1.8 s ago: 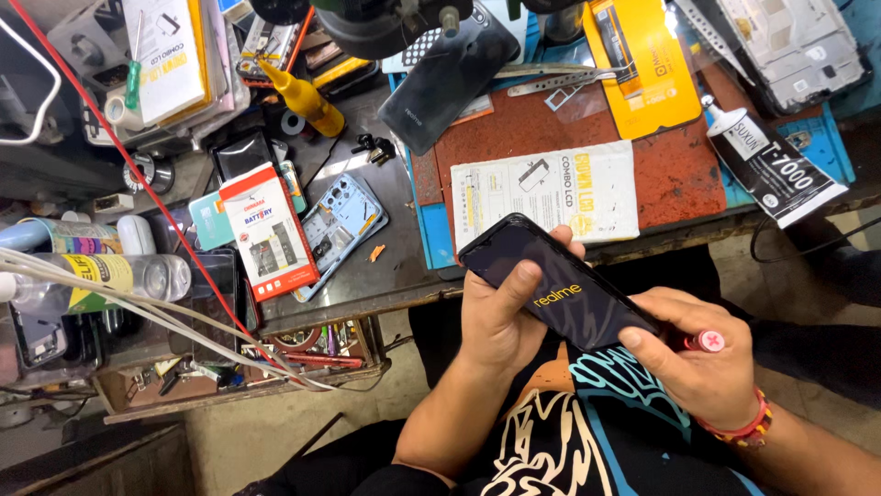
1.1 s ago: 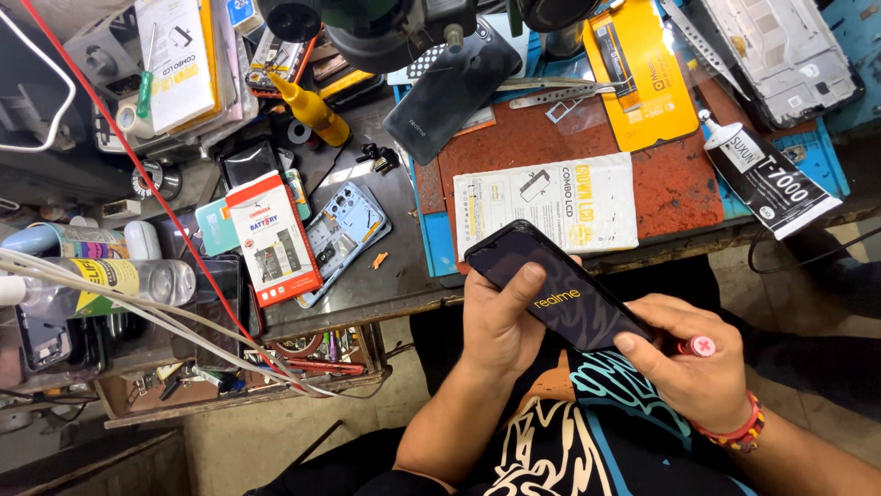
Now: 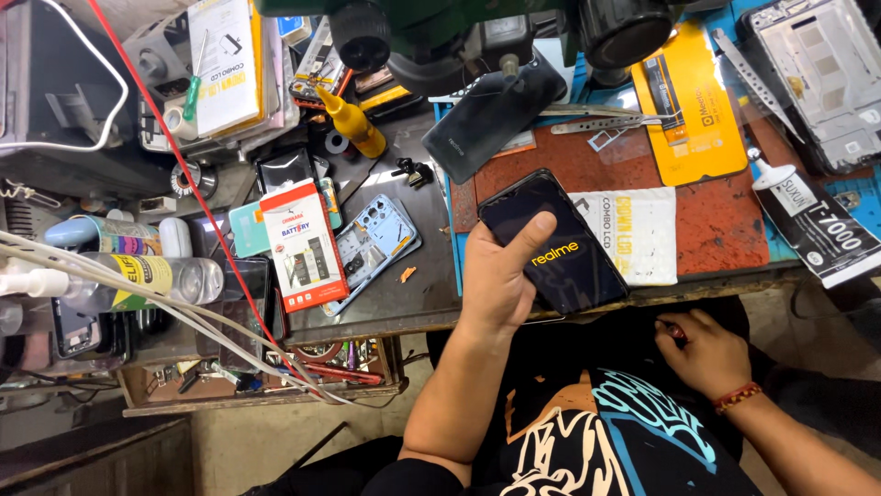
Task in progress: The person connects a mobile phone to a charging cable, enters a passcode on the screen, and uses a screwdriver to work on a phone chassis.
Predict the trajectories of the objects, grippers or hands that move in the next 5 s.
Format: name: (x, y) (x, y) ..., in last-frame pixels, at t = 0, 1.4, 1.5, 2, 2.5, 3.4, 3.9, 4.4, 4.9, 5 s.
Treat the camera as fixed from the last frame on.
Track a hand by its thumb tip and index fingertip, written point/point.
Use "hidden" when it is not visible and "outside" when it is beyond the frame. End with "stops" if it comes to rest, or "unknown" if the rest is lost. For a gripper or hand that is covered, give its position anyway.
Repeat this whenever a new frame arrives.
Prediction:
black realme smartphone: (553, 244) (529, 239) (528, 243) (549, 226) stops
white charging cable: (186, 307) (186, 307) (186, 307) (186, 307) (226, 357) (280, 418) (296, 439) (383, 397) (409, 390) (428, 393)
small red screwdriver: (672, 331) (684, 310) (656, 286) (674, 230) (555, 310) (392, 419) (507, 400) (685, 364) (753, 428) (776, 399)
left hand: (546, 221)/(541, 198) (508, 192)/(518, 180) (513, 198)/(518, 181) (381, 321)/(380, 284) (290, 411)/(269, 412) (318, 422)/(309, 411) (311, 427)/(299, 415) (327, 410)/(278, 389) (619, 456)/(628, 408) (661, 468)/(670, 436)
right hand: (658, 328)/(662, 317) (623, 318)/(613, 265) (599, 294)/(590, 250) (624, 250)/(616, 222) (634, 250)/(636, 236) (385, 442)/(378, 423) (499, 424)/(501, 413) (638, 400)/(631, 390) (673, 417)/(674, 409) (703, 418)/(700, 396)

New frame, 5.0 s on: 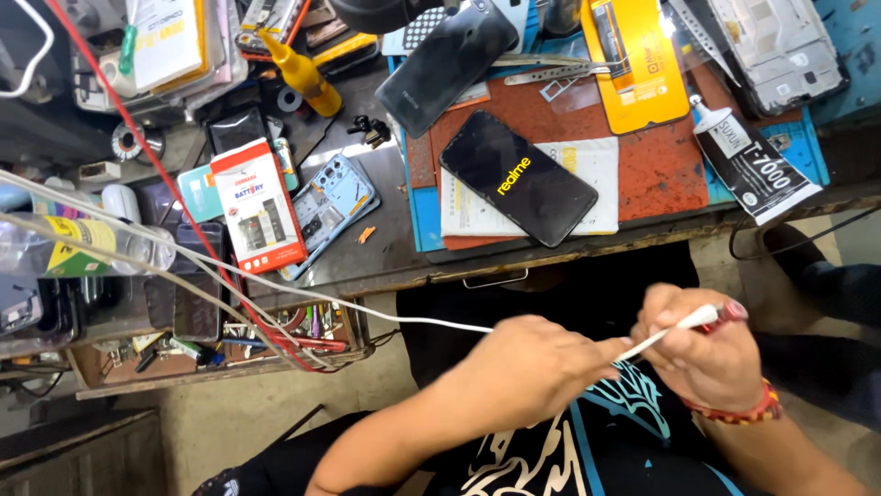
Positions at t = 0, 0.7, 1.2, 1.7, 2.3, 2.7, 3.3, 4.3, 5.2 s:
black realme smartphone: (519, 178) (519, 178) (510, 173) (518, 171) (520, 171) (518, 175) (516, 178) (510, 171) (502, 191)
white charging cable: (392, 318) (438, 304) (408, 305) (423, 299) (425, 292) (428, 266) (421, 270) (439, 286) (338, 289)
small red screwdriver: (723, 316) (634, 263) (650, 245) (632, 244) (635, 242) (627, 244) (622, 239) (634, 237) (564, 219)
left hand: (619, 384)/(627, 355) (536, 266)/(560, 136) (522, 237)/(574, 159) (522, 229)/(578, 146) (522, 225)/(579, 148) (521, 232)/(580, 153) (527, 238)/(578, 161) (513, 260)/(559, 154) (451, 183)/(422, 138)
right hand: (659, 342)/(655, 322) (593, 258)/(589, 248) (615, 242)/(595, 262) (597, 241)/(585, 270) (596, 236)/(582, 243) (587, 234)/(591, 218) (582, 234)/(584, 226) (588, 240)/(597, 229) (529, 235)/(558, 176)

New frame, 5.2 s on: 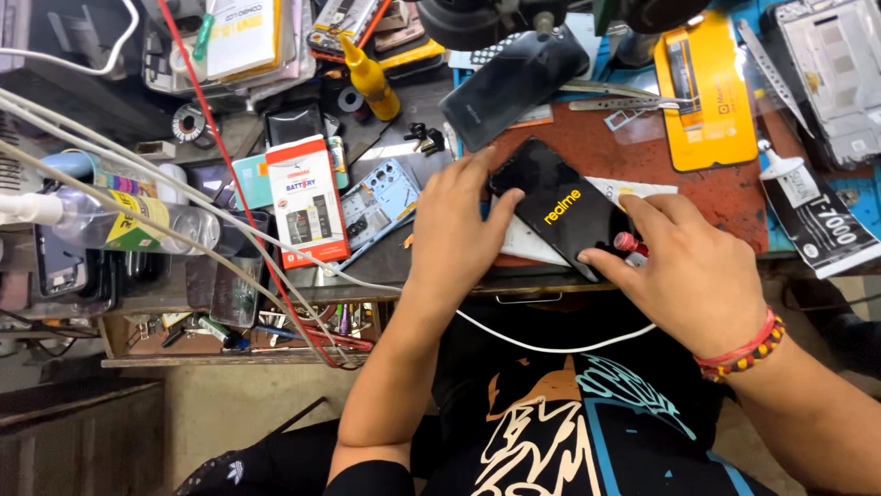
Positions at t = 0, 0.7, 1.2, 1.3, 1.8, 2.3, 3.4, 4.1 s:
black realme smartphone: (562, 208) (567, 209) (573, 263) (589, 270) (609, 286) (649, 301) (616, 299) (552, 271)
white charging cable: (392, 288) (383, 291) (389, 295) (392, 293) (394, 314) (391, 318) (418, 316) (386, 310)
small red screwdriver: (629, 244) (666, 211) (714, 296) (728, 304) (722, 322) (725, 329) (721, 322) (649, 350)
left hand: (517, 195)/(494, 147) (525, 205)/(501, 137) (541, 244)/(547, 223) (562, 259)/(568, 237) (611, 313)/(618, 282) (641, 335)/(647, 299) (590, 282)/(636, 262) (454, 250)/(585, 212)
right hand: (589, 256)/(627, 200) (602, 235)/(607, 219) (631, 298)/(627, 270) (641, 308)/(634, 280) (651, 324)/(647, 296) (654, 331)/(650, 316) (646, 323)/(635, 298) (594, 353)/(587, 361)

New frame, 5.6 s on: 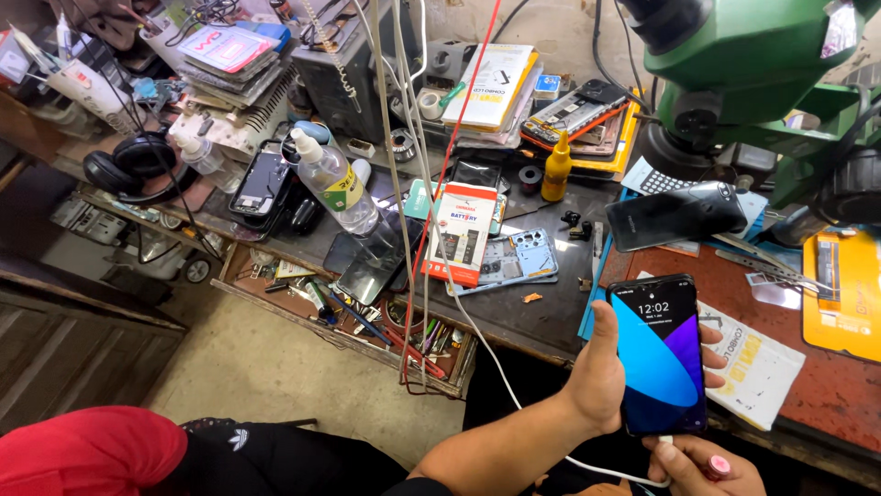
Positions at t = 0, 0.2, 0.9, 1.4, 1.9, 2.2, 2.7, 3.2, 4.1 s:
black realme smartphone: (658, 355) (659, 360) (668, 378) (667, 378) (658, 368) (658, 370) (665, 372) (666, 375) (657, 376)
white charging cable: (475, 328) (483, 343) (483, 345) (487, 346) (493, 354) (491, 356) (492, 361) (478, 351) (481, 356)
small red screwdriver: (716, 467) (718, 480) outside outside outside outside outside outside outside
left hand: (586, 305)/(689, 320) (590, 309)/(693, 328) (596, 330)/(705, 348) (591, 332)/(706, 358) (588, 324)/(689, 335) (583, 334)/(679, 331) (586, 324)/(694, 338) (591, 325)/(700, 349) (590, 326)/(691, 358)
right hand: (665, 447)/(659, 449) (663, 462)/(651, 458) (654, 470)/(651, 473) (669, 469)/(673, 474) (670, 460)/(674, 458) (677, 459)/(687, 460) (671, 477)/(663, 485) (665, 485)/outside (670, 479)/outside

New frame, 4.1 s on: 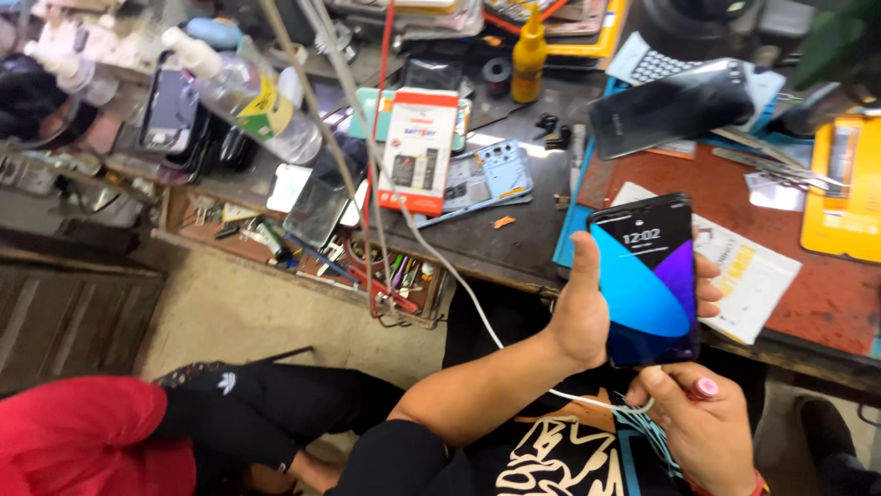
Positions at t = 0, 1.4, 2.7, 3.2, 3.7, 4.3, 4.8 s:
white charging cable: (454, 273) (457, 277) (458, 276) (452, 258) (460, 248) (461, 254) (459, 256)
small red screwdriver: (702, 390) (697, 398) (696, 396) (699, 370) (696, 354) (681, 370) (675, 368)
left hand: (568, 234)/(683, 254) (573, 238)/(690, 250) (576, 236)/(697, 254) (570, 229)/(693, 256) (560, 224)/(681, 253) (561, 228)/(680, 238) (558, 225)/(672, 233)
right hand: (653, 371)/(640, 389) (647, 378)/(629, 389) (644, 377)/(626, 389) (648, 358)/(634, 363) (648, 344)/(640, 351) (646, 341)/(640, 343) (656, 344)/(660, 353)

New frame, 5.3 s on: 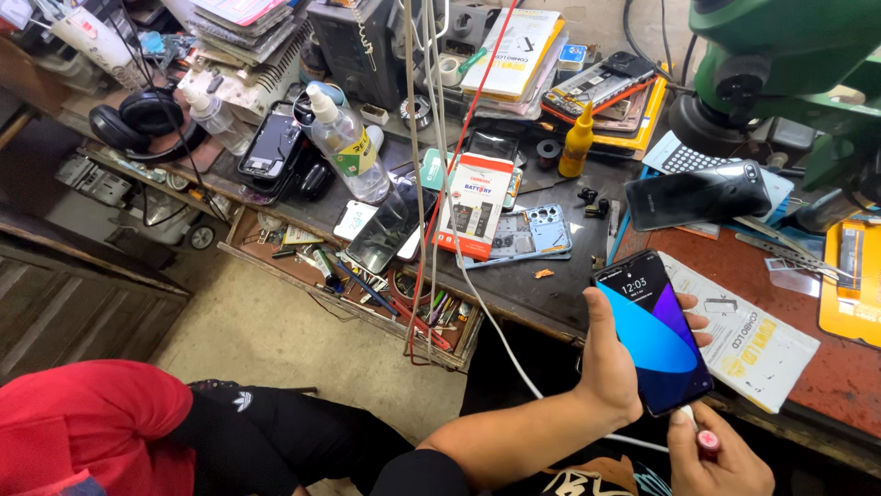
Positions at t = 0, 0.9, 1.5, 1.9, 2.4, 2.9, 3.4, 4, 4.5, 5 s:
black realme smartphone: (652, 333) (661, 333) (669, 344) (671, 349) (664, 346) (671, 366) (674, 368) (676, 355) (668, 346) (661, 345)
white charging cable: (490, 317) (484, 314) (486, 310) (488, 312) (491, 318) (514, 319) (518, 326) (523, 324) (511, 338) (508, 343)
small red screwdriver: (708, 442) (697, 459) (693, 460) (690, 464) (688, 488) (730, 479) outside outside outside (701, 486)
left hand: (581, 294)/(682, 303) (580, 281)/(687, 309) (595, 287)/(697, 315) (599, 290)/(701, 320) (597, 284)/(697, 318) (620, 294)/(711, 357) (626, 298)/(716, 346) (623, 288)/(716, 333) (608, 281)/(708, 320) (594, 282)/(705, 326)
right hand: (680, 411)/(691, 401) (658, 430)/(664, 417) (653, 435)/(646, 430) (650, 438)/(644, 438) (657, 454)/(654, 448) (679, 465)/(693, 408) (752, 494)/(744, 444) (697, 475)/(705, 436) (674, 491)/(657, 467) (662, 465)/(641, 452)

